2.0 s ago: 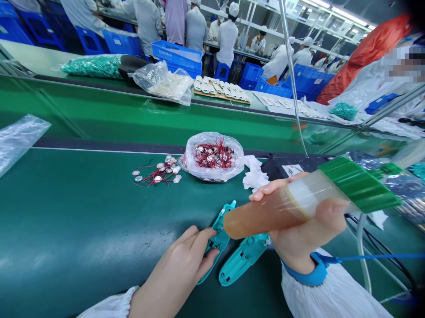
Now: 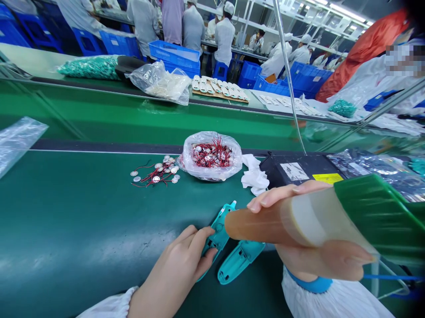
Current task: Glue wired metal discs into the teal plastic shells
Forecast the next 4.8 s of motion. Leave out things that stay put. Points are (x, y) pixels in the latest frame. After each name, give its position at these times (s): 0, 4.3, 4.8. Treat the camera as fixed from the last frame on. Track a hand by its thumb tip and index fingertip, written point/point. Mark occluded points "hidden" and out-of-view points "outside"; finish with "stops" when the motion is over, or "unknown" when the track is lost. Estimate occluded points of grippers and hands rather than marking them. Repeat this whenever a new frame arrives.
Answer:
amber glue syringe with green cap: (312, 221) (313, 161) (304, 161)
teal plastic shell: (216, 238) (245, 250) (245, 250)
right hand: (370, 265)/(297, 193) (320, 149)/(325, 164) (321, 156)/(334, 170)

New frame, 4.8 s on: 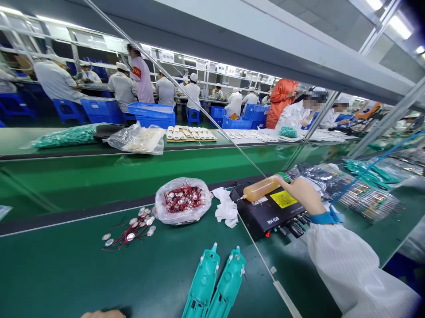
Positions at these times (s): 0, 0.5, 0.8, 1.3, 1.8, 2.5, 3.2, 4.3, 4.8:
teal plastic shell: (203, 285) (203, 285) (203, 285) (205, 301) (207, 313) stops
right hand: (275, 180)/(287, 189) (249, 209)/(261, 221) (251, 268)/(260, 286) (227, 249)/(223, 256) (217, 239)/(211, 243) (211, 238)/(210, 246) (196, 255)/(201, 234) (233, 276)/(229, 286) (231, 276)/(231, 287)

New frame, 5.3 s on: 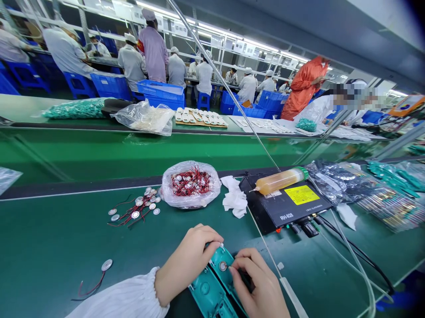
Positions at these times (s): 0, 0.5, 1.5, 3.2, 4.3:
metal disc with wires: (106, 265) (106, 265) (106, 265) (194, 293) (181, 273)
left hand: (219, 241)/(227, 248) (219, 241)/(227, 246) (219, 238)/(226, 238) (203, 277)/(199, 288) (185, 261)/(189, 269)
right hand: (235, 265)/(233, 276) (239, 269)/(231, 268) (245, 267)/(234, 266) (243, 273)/(235, 273) (238, 272)/(226, 268)

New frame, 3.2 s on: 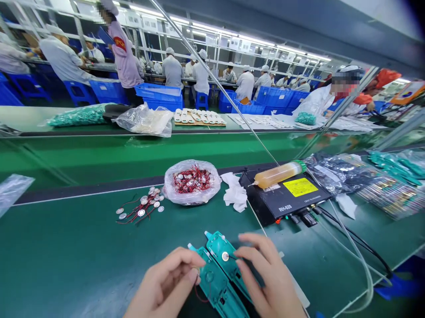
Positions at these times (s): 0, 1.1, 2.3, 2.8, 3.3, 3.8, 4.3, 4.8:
metal disc with wires: (197, 277) (186, 262) hidden (210, 280) stops
left hand: (206, 264)/(203, 275) (189, 252)/(194, 259) (196, 270)/(204, 270) (198, 266)/(208, 259) stops
right hand: (243, 261)/(236, 261) (240, 262)/(228, 259) unknown

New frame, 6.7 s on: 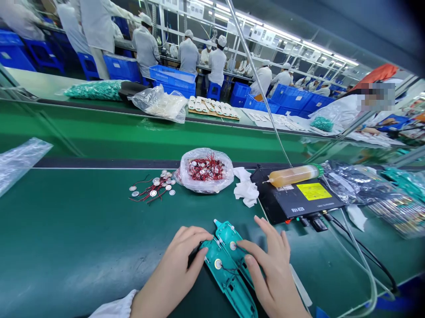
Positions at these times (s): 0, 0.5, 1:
right hand: (249, 256)/(237, 246) (244, 256)/(238, 243) (229, 255)/(232, 256)

